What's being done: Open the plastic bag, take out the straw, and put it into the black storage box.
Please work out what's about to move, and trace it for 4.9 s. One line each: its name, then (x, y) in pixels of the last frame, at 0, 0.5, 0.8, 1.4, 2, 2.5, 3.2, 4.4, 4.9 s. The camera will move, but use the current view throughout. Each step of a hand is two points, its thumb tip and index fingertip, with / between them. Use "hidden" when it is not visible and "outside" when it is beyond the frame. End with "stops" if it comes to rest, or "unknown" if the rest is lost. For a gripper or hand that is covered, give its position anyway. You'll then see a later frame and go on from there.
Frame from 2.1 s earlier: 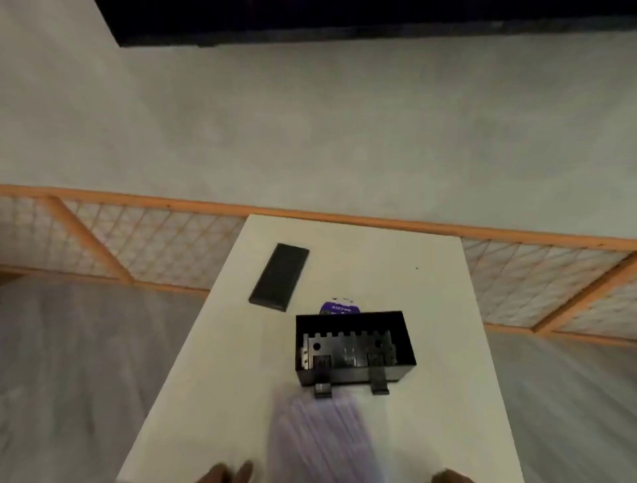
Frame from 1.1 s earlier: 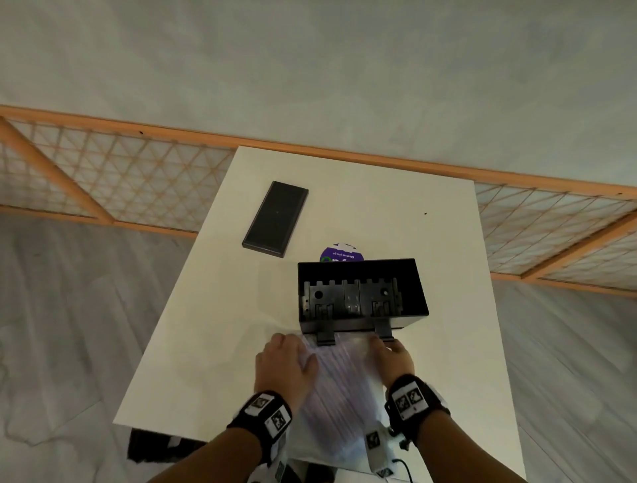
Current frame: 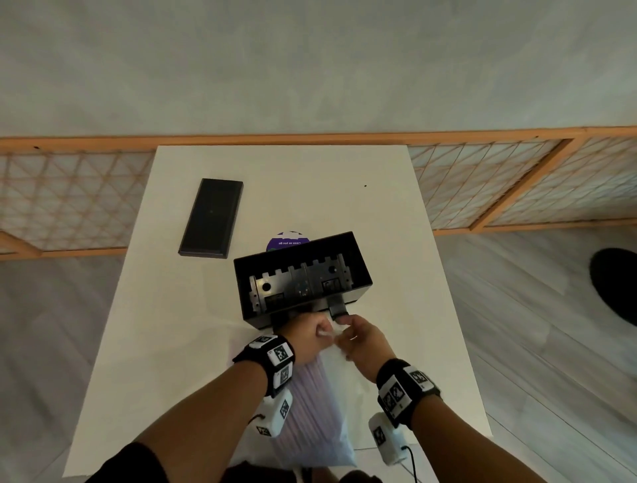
clear plastic bag: (309, 403) (315, 405) (316, 411) (305, 409) (337, 402) (330, 384) (323, 367) (326, 371) (307, 371)
bundle of pink and purple striped straws: (311, 408) (317, 411) (312, 415) (310, 414) (335, 405) (322, 387) (331, 367) (326, 368) (322, 363)
left hand: (334, 337)/(329, 336) (344, 340)/(338, 342) (345, 346)/(332, 351) (311, 345)/(273, 352) (275, 343)/(264, 346) (275, 337)/(269, 360) (281, 332)/(284, 338) (294, 351)/(282, 369) (282, 376)/(288, 347)
right hand: (336, 339)/(334, 327) (349, 342)/(343, 339) (346, 340)/(347, 345) (373, 366)/(378, 369) (411, 373)/(417, 376) (405, 390)/(412, 393) (371, 353)/(359, 335) (355, 384)/(367, 310) (327, 403)/(330, 341)

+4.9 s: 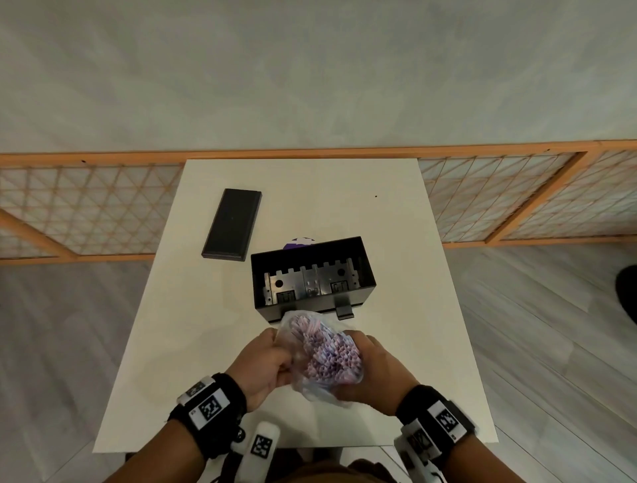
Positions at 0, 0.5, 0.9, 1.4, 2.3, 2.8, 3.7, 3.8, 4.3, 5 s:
clear plastic bag: (315, 361) (324, 361) (333, 370) (331, 380) (309, 345) (318, 346) (306, 239) (296, 220) (269, 204) (270, 182)
bundle of pink and purple striped straws: (328, 354) (340, 351) (355, 343) (347, 345) (315, 314) (323, 314) (313, 235) (301, 219) (314, 260) (314, 260)
left hand: (292, 365)/(298, 341) (314, 341)/(326, 346) (330, 380)/(336, 346) (333, 342)/(330, 311) (294, 282)/(302, 277) (300, 280)/(303, 293) (308, 260)/(310, 235) (316, 250)/(314, 222) (289, 212)/(282, 203) (249, 191)/(256, 191)
right hand: (332, 392)/(337, 336) (322, 394)/(346, 322) (339, 372)/(349, 334) (346, 345)/(334, 337) (309, 315)/(304, 285) (318, 312)/(304, 309) (349, 205)/(325, 245) (350, 196)/(320, 234) (323, 202)/(309, 217) (340, 192)/(335, 193)

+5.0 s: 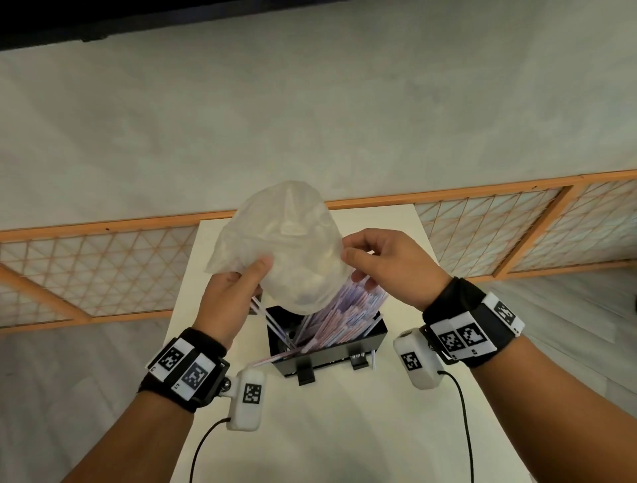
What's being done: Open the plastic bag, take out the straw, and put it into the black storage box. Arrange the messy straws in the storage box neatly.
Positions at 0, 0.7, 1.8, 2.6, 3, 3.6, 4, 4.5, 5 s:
clear plastic bag: (284, 245) (192, 278) hidden hidden hidden hidden hidden hidden hidden
bundle of pink and purple striped straws: (338, 319) (338, 319) (338, 319) (332, 306) (320, 310) (316, 311) (312, 308) (311, 306) (310, 313)
black storage box: (326, 341) (326, 341) (326, 341) (322, 325) (323, 335) (321, 334) (321, 334) (321, 334) (326, 338)
left hand: (265, 255)/(271, 253) (176, 296)/(178, 283) (220, 378)/(214, 369) (322, 352)/(305, 337) (288, 324)/(285, 348) (280, 325)/(284, 342) (271, 330)/(278, 337) (280, 336)/(251, 325) (286, 352)/(293, 357)
right hand: (346, 250)/(341, 251) (364, 333)/(356, 325) (375, 404)/(372, 405) (323, 333)/(312, 337) (339, 344)/(338, 353) (292, 347)/(296, 337) (313, 332)/(306, 324) (306, 336)/(314, 336) (310, 357)/(315, 357)

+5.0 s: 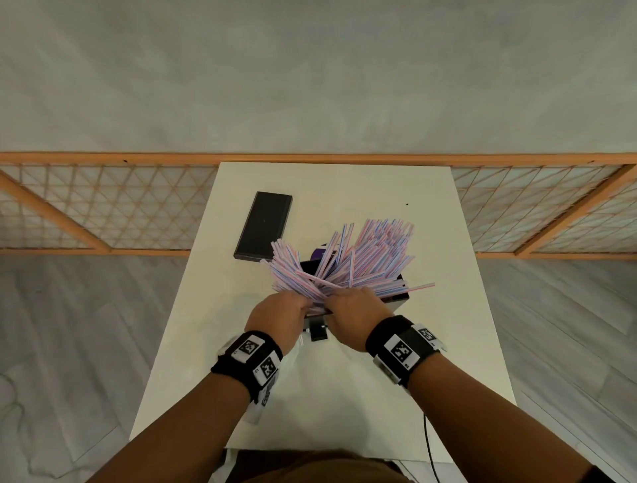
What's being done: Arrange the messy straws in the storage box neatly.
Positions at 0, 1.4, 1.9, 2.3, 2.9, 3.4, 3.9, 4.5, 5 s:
bundle of pink and purple striped straws: (343, 269) (348, 260) (354, 260) (344, 269) (344, 264) (347, 269) (341, 276) (344, 274) (350, 275)
left hand: (305, 305)/(311, 311) (352, 285)/(349, 290) (321, 255)/(331, 264) (300, 283)/(289, 275) (319, 311)/(322, 307) (313, 322)/(315, 317) (286, 305)/(285, 293) (277, 300)/(280, 298) (217, 271)/(222, 269)
right hand: (328, 313)/(333, 313) (361, 289)/(362, 272) (336, 286)/(332, 273) (359, 294)/(356, 292) (336, 289)/(336, 290) (343, 290)/(344, 296) (391, 279)/(382, 283) (338, 305)/(337, 306) (336, 303)/(325, 301)

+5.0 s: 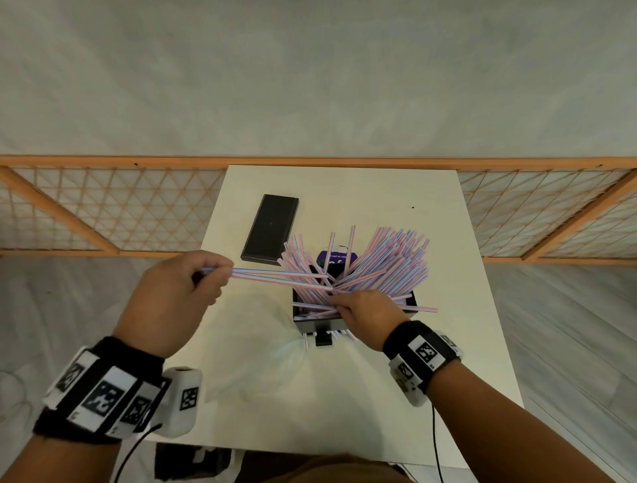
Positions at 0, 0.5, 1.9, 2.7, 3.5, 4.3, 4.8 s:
left hand: (227, 270)/(231, 268) (310, 296)/(313, 296) (338, 319)/(330, 327) (350, 307)/(337, 291) (273, 256)/(285, 265) (293, 265)/(289, 276) (291, 280)/(296, 286)
right hand: (342, 303)/(331, 302) (409, 309)/(415, 293) (361, 299)/(361, 304) (366, 293)/(362, 295) (371, 308)/(359, 306) (352, 289)/(357, 298) (346, 300)/(346, 299)

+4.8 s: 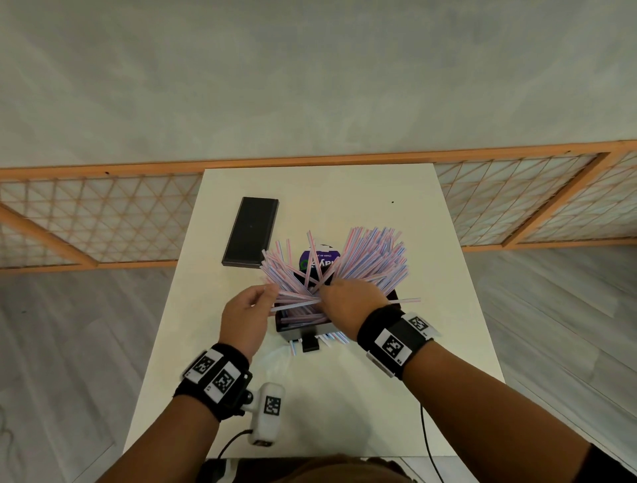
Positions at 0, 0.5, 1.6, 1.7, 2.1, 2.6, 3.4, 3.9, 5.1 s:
single pink striped straw: hidden hidden hidden hidden (368, 388) (368, 388) (368, 388) (368, 388) (362, 342)
single purple striped straw: hidden hidden hidden hidden hidden (384, 336) (382, 333) (393, 355) hidden
left hand: (271, 284)/(277, 289) (290, 297)/(286, 298) (304, 328)/(320, 310) (302, 328)/(319, 306) (300, 304)/(312, 293) (327, 327)/(326, 322) (320, 332)/(316, 339) (323, 326)/(317, 333) (301, 331)/(300, 335)
right hand: (328, 299)/(329, 299) (339, 309)/(333, 307) (371, 305)/(369, 308) (384, 301)/(385, 305) (410, 288)/(409, 292) (422, 298)/(421, 300) (384, 340)/(384, 355) (402, 386)/(407, 392) (320, 352)/(346, 337)

